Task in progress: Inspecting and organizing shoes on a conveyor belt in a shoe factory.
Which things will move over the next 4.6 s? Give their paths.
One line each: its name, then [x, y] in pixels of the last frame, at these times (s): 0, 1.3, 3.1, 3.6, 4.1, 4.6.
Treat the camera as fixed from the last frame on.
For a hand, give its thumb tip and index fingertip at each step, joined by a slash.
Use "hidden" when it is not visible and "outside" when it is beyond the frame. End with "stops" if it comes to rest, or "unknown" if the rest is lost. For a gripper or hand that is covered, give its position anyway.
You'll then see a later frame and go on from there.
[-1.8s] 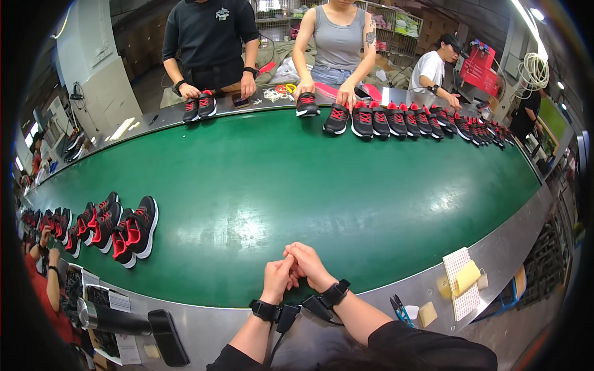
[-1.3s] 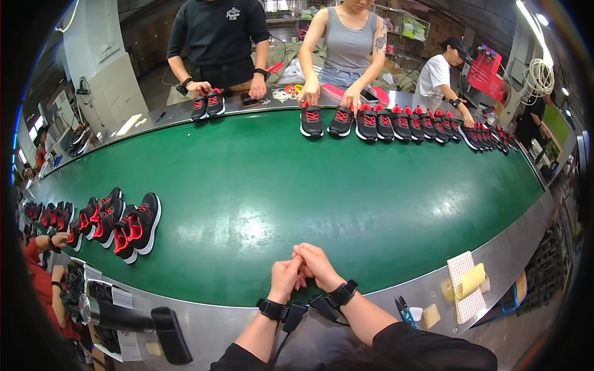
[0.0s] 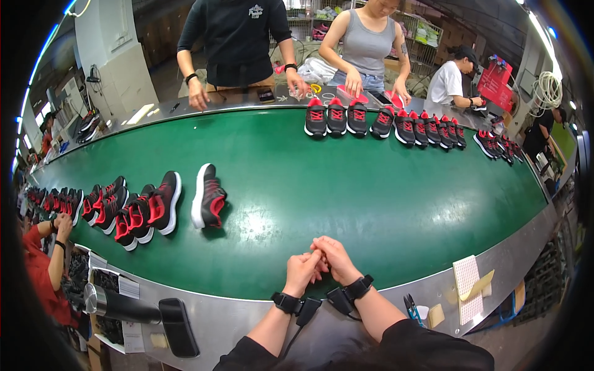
left hand: [318, 250]/[323, 264] [315, 251]/[323, 262] [337, 253]/[338, 262] [341, 253]/[343, 262] stops
right hand: [317, 240]/[314, 248] [351, 144]/[355, 142] [338, 150]/[337, 149] [336, 149]/[336, 148] [330, 142]/[333, 147] [330, 147]/[329, 143]

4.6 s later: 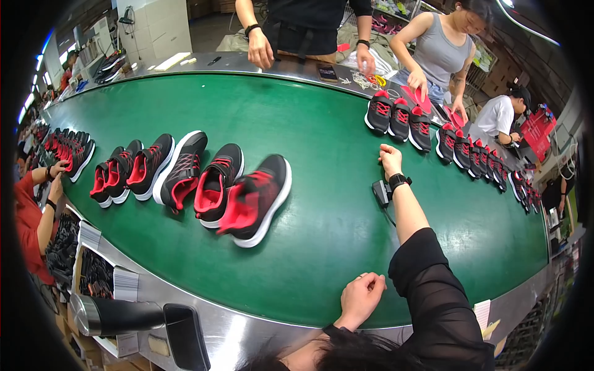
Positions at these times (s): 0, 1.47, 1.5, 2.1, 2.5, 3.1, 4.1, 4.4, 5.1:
left hand: [383, 276]/[381, 286] [391, 279]/[390, 285] [390, 280]/[390, 285] [398, 279]/[396, 284] [400, 279]/[397, 285] [402, 278]/[400, 280] [411, 278]/[409, 279] [413, 277]/[410, 278] unknown
right hand: [381, 149]/[380, 144] [383, 143]/[380, 143] [383, 143]/[379, 143] [379, 144]/[377, 142] [378, 139]/[374, 143] [370, 139]/[372, 139] [369, 139]/[365, 139] [368, 142]/[365, 138] [382, 141]/[377, 142]

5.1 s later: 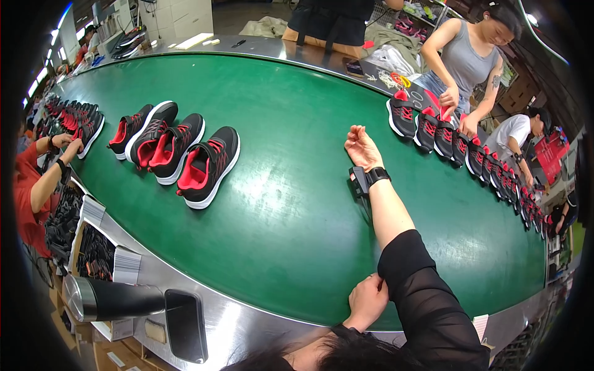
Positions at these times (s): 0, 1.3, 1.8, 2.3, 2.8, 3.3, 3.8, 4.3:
black and red sneaker: [401, 117] [401, 117] [398, 125] [486, 336] [435, 360] [433, 353] [453, 361] [438, 365]
black and red sneaker: [425, 131] [425, 131] [426, 130] [503, 330] [426, 367] [411, 364] [393, 365] outside
right hand: [364, 127]/[359, 128] [411, 137]/[420, 140] [405, 140]/[413, 136] [494, 291]/[493, 287] [443, 347]/[447, 323] [424, 361]/[421, 346] [450, 368]/[464, 341] outside/[452, 351]

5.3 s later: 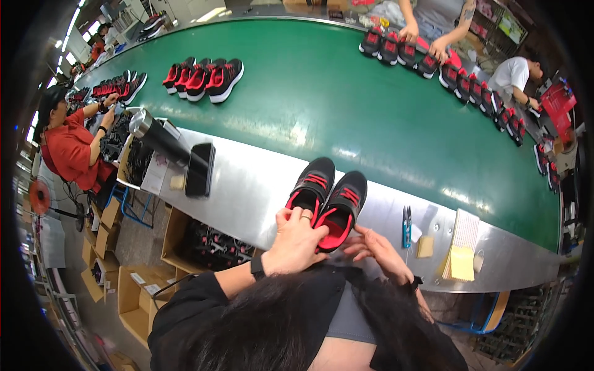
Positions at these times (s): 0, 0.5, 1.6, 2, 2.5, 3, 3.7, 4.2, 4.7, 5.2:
black and red sneaker: [342, 210] [270, 78] stops
black and red sneaker: [311, 188] [235, 65] [237, 74] stops
black and red sneaker: [371, 42] [371, 42] [371, 42] [366, 35] [400, 164] [399, 172] [403, 177] [398, 213] [404, 210] [428, 207]
black and red sneaker: [389, 49] [389, 49] [389, 49] [386, 42] [411, 123] [420, 129] [404, 142] [363, 192] [372, 203] [363, 197]
left hand: [326, 257]/[322, 236] [250, 92]/[239, 59] [364, 132]/[369, 140] [370, 145]/[374, 150] [353, 130]/[345, 129] [342, 211]/[338, 203] [348, 228]/[350, 215] [358, 220]/[339, 195] [364, 236]/[371, 217] [333, 234]/[340, 193]
right hand: [367, 232]/[354, 225] [362, 222]/[347, 224] [384, 71]/[394, 71] [370, 48]/[386, 51] [434, 165]/[435, 156] [389, 155]/[387, 139] [406, 161]/[400, 159] [390, 231]/[414, 211] [407, 231]/[400, 217] [437, 236]/[448, 209]

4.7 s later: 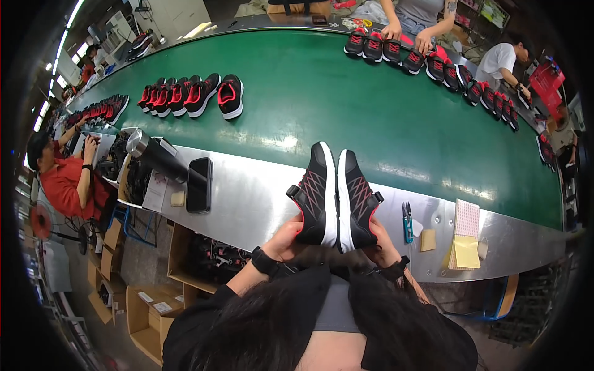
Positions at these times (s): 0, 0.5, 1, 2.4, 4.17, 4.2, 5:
black and red sneaker: [356, 199] [373, 194] [366, 206] [276, 93] [266, 95] stops
black and red sneaker: [317, 195] [305, 190] [312, 203] [249, 87] [243, 93] stops
black and red sneaker: [355, 43] [355, 43] [355, 43] [355, 43] [381, 50] [383, 50] [423, 168]
black and red sneaker: [373, 47] [373, 47] [373, 47] [373, 47] [401, 53] [403, 53] [419, 127]
left hand: [313, 227]/[322, 209] [277, 225]/[278, 188] [298, 233]/[292, 199] [262, 111]/[258, 90] [393, 166]/[393, 169] [394, 167]/[394, 170] [379, 157]/[379, 161]
right hand: [362, 220]/[355, 207] [387, 222]/[395, 193] [375, 235]/[386, 205] [380, 225]/[372, 226] [391, 65]/[402, 66] [391, 65]/[402, 67] [414, 148]/[416, 137]

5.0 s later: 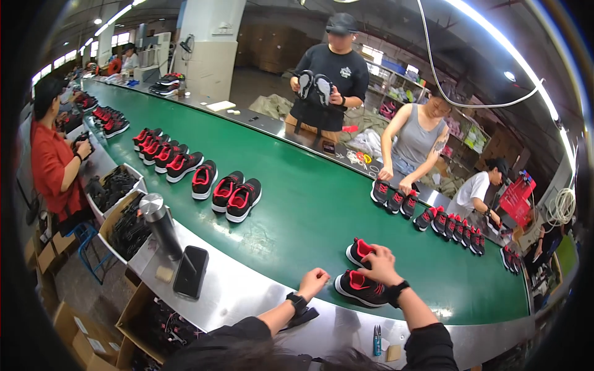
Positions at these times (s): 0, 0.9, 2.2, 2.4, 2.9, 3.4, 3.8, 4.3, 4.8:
black and red sneaker: [362, 288] [349, 322] [364, 326] [364, 324] [358, 326] [351, 329] [344, 289] [330, 248] [330, 248]
black and red sneaker: [367, 254] [327, 302] [313, 318] [313, 318] [331, 319] [327, 316] [323, 270] [312, 237] [312, 237]
left hand: [327, 274]/[327, 278] [316, 322]/[304, 301] [296, 343]/[308, 317] [299, 347]/[312, 322] [331, 336]/[328, 319] [340, 368]/[344, 352] [343, 321]/[343, 305] [374, 299]/[373, 301] [379, 288]/[376, 292]
right hand: [360, 271]/[365, 262] [346, 319]/[340, 318] [376, 345]/[383, 326] [372, 348]/[381, 329] [387, 337]/[376, 329] [369, 348]/[364, 346] [372, 345]/[365, 346] [385, 326]/[380, 322] [415, 234]/[418, 229]

